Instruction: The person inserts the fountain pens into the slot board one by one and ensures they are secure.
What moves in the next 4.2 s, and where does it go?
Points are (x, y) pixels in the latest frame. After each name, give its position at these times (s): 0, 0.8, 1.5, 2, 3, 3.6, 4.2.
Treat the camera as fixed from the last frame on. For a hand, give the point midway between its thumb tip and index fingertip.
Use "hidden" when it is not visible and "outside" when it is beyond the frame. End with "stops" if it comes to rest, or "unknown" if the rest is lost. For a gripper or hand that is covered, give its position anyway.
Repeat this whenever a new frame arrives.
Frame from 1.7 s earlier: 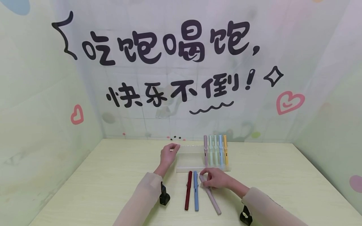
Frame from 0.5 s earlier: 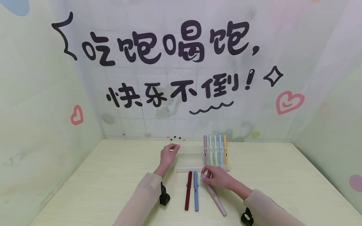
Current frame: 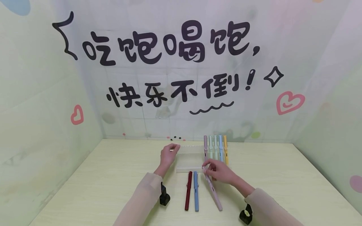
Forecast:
lilac fountain pen: (212, 188) (210, 178) (209, 167) (206, 155) (202, 149) stops
right hand: (198, 170) (201, 160) (200, 148) (199, 138) (197, 134) (196, 138) (196, 138)

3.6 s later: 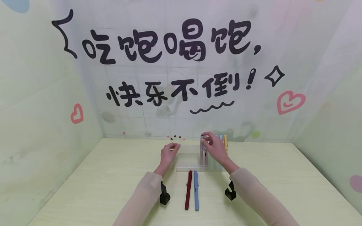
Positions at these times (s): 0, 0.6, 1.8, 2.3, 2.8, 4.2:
right hand: (197, 137) (196, 138) (196, 138) (196, 137) (196, 137) (195, 167)

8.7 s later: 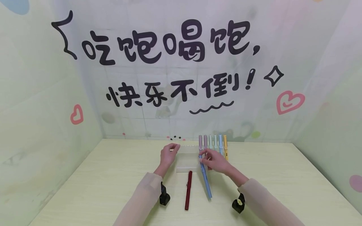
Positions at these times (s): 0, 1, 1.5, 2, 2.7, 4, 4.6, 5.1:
blue fountain pen: (205, 176) (205, 159) (202, 154) (202, 147) (199, 148) (196, 151) stops
right hand: (195, 158) (197, 142) (198, 136) (199, 130) (195, 134) (191, 138) stops

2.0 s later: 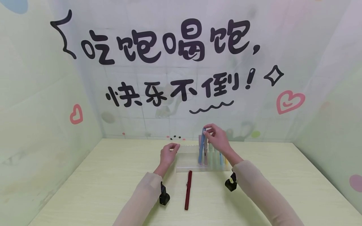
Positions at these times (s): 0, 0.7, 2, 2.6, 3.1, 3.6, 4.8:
blue fountain pen: (202, 146) (198, 148) (196, 151) stops
right hand: (199, 130) (195, 134) (191, 138) stops

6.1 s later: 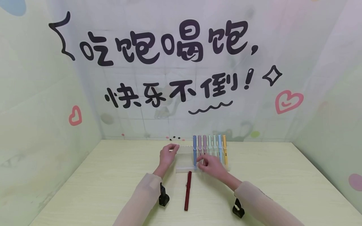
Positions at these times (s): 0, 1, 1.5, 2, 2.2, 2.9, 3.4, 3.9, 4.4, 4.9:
dark red fountain pen: (188, 191) (188, 191) (187, 192) (188, 193) (189, 193) (197, 196) (203, 198) (203, 198) (203, 195) (202, 191)
right hand: (192, 164) (184, 174) (184, 177) (185, 178) (186, 178) (188, 180) (188, 180) (187, 180) (188, 176) (188, 171)

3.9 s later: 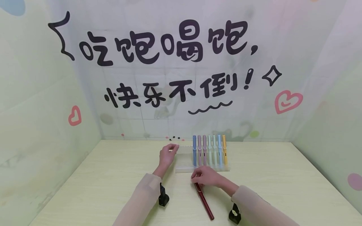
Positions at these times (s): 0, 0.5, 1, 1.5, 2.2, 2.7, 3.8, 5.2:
dark red fountain pen: (203, 198) (202, 195) (202, 191) (200, 180) (199, 165) (199, 157) (194, 148) (190, 152)
right hand: (186, 180) (187, 176) (188, 171) (189, 161) (190, 147) (192, 140) (190, 134) (185, 139)

